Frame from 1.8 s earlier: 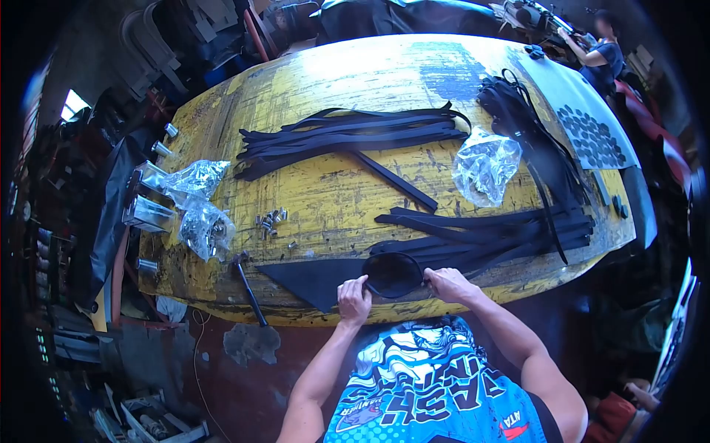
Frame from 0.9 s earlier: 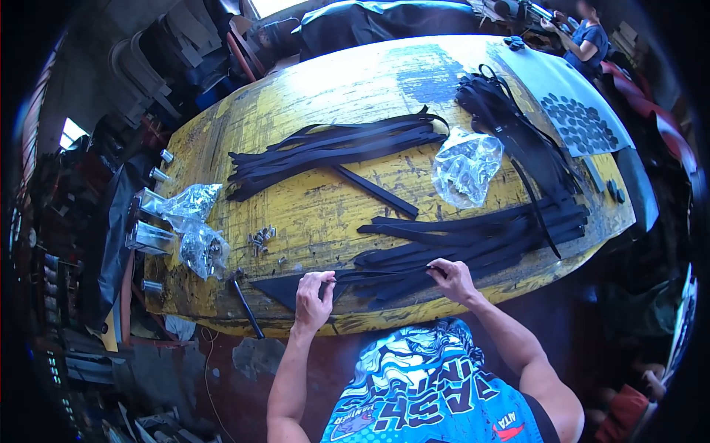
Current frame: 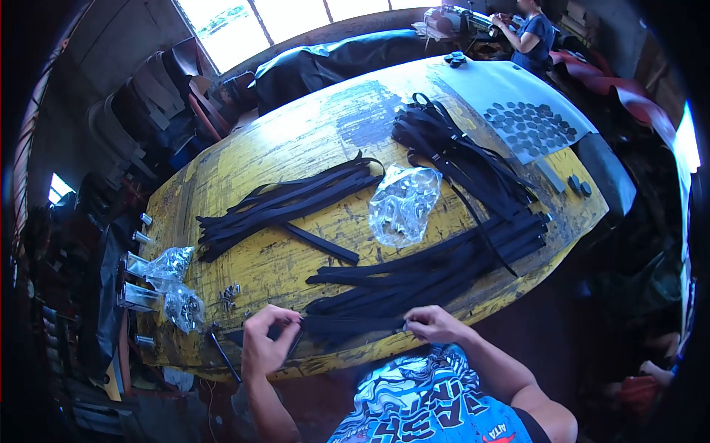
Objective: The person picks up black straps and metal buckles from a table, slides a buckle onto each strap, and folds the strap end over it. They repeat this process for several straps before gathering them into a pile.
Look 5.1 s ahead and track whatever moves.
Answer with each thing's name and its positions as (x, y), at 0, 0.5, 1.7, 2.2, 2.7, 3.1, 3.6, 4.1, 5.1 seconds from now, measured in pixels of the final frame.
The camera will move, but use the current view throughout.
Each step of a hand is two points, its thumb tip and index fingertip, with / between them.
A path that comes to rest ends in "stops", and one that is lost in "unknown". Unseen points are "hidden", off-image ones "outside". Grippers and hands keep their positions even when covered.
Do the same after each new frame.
black strap with buckle: (353, 323) (451, 228) hidden hidden hidden hidden hidden hidden hidden
clear plastic bag of buckles: (404, 205) (404, 205) (405, 199) (406, 193) (406, 193) (411, 192) (412, 191) (406, 203) (406, 203)
handful of metal buckles: hidden hidden hidden hidden hidden hidden hidden (416, 253) (276, 267)
left hand: (294, 324)/(294, 317) (373, 291)/(371, 278) (378, 222)/(375, 216) (381, 221)/(377, 214) (335, 341)/(332, 334) (325, 370)/(319, 364) (316, 362)/(312, 356) (297, 348)/(296, 343) (266, 349)/(266, 346)
right hand: (408, 325)/(406, 328) (467, 228)/(441, 217) (390, 233)/(389, 229) (396, 221)/(402, 196) (389, 209)/(389, 191) (405, 203)/(403, 197) (405, 191)/(402, 186) (408, 237)/(404, 245) (265, 267)/(272, 259)

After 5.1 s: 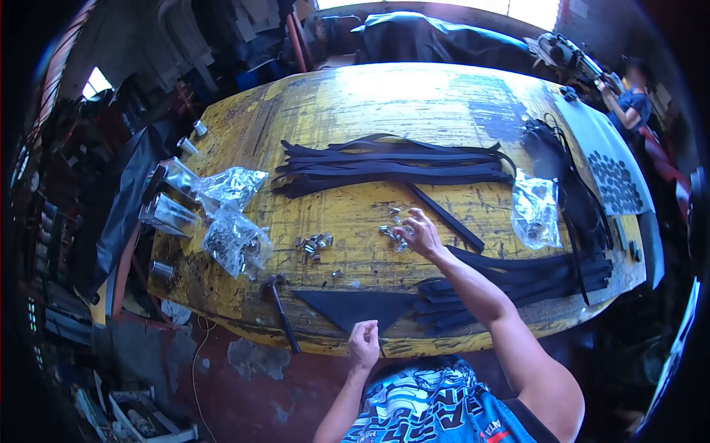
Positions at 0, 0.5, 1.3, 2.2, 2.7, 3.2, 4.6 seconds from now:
black strap: hidden hidden (496, 313) (468, 321) (438, 301) (438, 300) (437, 307)
small metal buckle: hidden hidden hidden (421, 261) (428, 296) (437, 298) (453, 303)
left hand: (375, 326)/(376, 322) (442, 296)/(440, 290) (490, 314)/(488, 305) (408, 264)/(401, 257) (400, 293)/(398, 285) (402, 295)/(401, 284) (416, 298)/(415, 290)
right hand: (399, 229)/(405, 221) (489, 296)/(490, 296) (514, 312)/(514, 302) (470, 319)/(470, 313) (445, 299)/(441, 301) (450, 300)/(446, 304) (444, 299)/(438, 303)

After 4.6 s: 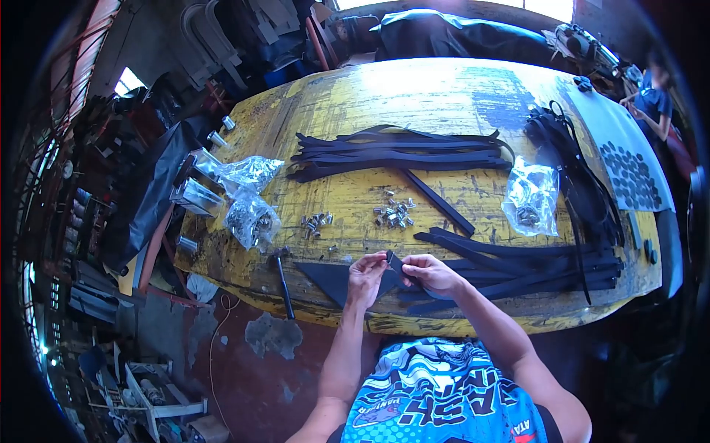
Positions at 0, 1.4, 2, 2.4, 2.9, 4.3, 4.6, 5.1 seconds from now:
black strap: (399, 275) (337, 287) (383, 284) (409, 272) (447, 271) (424, 286) stops
small metal buckle: (389, 259) hidden (503, 265) (489, 266) (476, 268) (438, 273) (432, 280) (428, 268)
left hand: (381, 264)/(379, 256) (379, 279)/(375, 272) (363, 281)/(340, 246) (388, 257)/(382, 235) (444, 279)/(438, 281) (419, 290)/(433, 278) (417, 295)/(432, 285) (408, 281)/(415, 269)
right hand: (405, 267)/(399, 270) (327, 262)/(323, 261) (359, 250)/(356, 250) (469, 263)/(477, 259) (469, 270)/(476, 271) (444, 279)/(438, 266) (434, 290)/(429, 278) (441, 281)/(437, 264)

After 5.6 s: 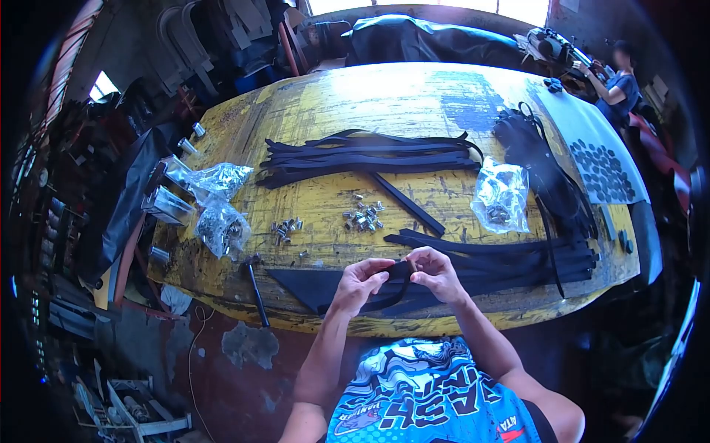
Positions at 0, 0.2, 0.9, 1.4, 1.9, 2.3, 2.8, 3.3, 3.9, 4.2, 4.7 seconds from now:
black strap: (399, 284) (398, 283) (411, 265) (405, 276) (405, 278) (403, 279) (390, 262) (380, 274) (383, 276) (386, 290) (403, 290)
small metal buckle: (409, 265) (406, 267) (402, 267) (403, 285) (403, 297) (412, 292) (431, 275) (432, 294) (449, 298) (458, 300) (476, 305)
left hand: (387, 275)/(392, 262) (393, 276)/(397, 263) (409, 277)/(403, 259) (391, 292)/(389, 281) (395, 299)/(387, 285) (378, 284)/(371, 281) (338, 259)/(332, 254) (332, 255)/(325, 248) (330, 263)/(321, 254) (327, 277)/(315, 266) (334, 272)/(323, 261)
right hand: (412, 277)/(410, 258) (405, 280)/(404, 262) (430, 249)/(431, 239) (508, 244)/(510, 236) (410, 307)/(410, 301) (421, 301)/(421, 295) (439, 286)/(431, 269) (417, 299)/(419, 292) (430, 295)/(427, 283) (428, 306)/(426, 299) (447, 312)/(452, 313)

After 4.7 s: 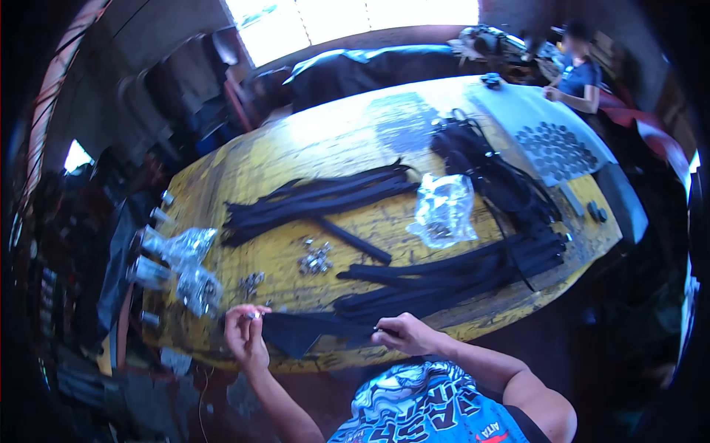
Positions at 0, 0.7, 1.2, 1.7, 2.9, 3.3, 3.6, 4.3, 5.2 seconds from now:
black strap: (322, 323) (502, 178) (525, 116) hidden hidden hidden hidden hidden hidden
small metal buckle: (376, 330) (503, 195) (479, 91) hidden hidden hidden hidden hidden hidden
black strap: hidden hidden hidden hidden (329, 332) (319, 319) (338, 316) (306, 316) (301, 329)
left hand: (257, 316)/(248, 308) (403, 321)/(403, 318) (403, 331)/(401, 327) (424, 324)/(421, 317) (313, 347)/(313, 334) (290, 309)/(292, 306) (323, 270)/(320, 265) (288, 305)/(283, 298) (284, 315)/(275, 309)
right hand: (374, 338)/(383, 337) (493, 146)/(484, 150) (537, 117)/(535, 120) (479, 282)/(480, 275) (350, 335)/(347, 319) (329, 324)/(332, 321) (341, 319)/(343, 316) (311, 316)/(311, 318) (290, 318)/(289, 322)

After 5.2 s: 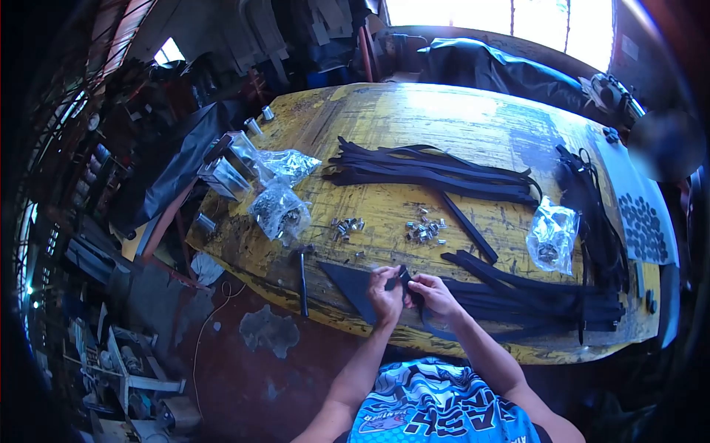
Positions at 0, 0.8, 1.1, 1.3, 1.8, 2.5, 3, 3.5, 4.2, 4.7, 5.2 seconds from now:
black strap: (415, 297) (422, 315) (427, 319) (424, 313) (379, 278) (410, 291) (418, 296) (405, 297) (402, 299) (407, 296) (409, 296)
small metal buckle: (401, 270) (403, 290) (404, 298) (393, 291) (372, 278) (444, 293) (500, 302) (468, 298) (471, 304) stops
left hand: (399, 276)/(395, 268) (400, 297)/(401, 289) (402, 304)/(403, 297) (403, 303)/(404, 297) (374, 292)/(370, 276) (392, 253)/(397, 251) (474, 296)/(470, 296) (464, 298)/(463, 299) (466, 304)/(469, 303) (473, 315)/(476, 297) (469, 309)/(474, 294)
right hand: (411, 282)/(406, 286) (410, 295)/(409, 303) (407, 298)/(403, 296) (398, 290)/(396, 286) (401, 255)/(395, 254) (513, 324)/(518, 325) (498, 307)/(502, 298) (464, 312)/(473, 297) (471, 307)/(471, 297) (483, 302)/(483, 292) (483, 295)/(487, 289)

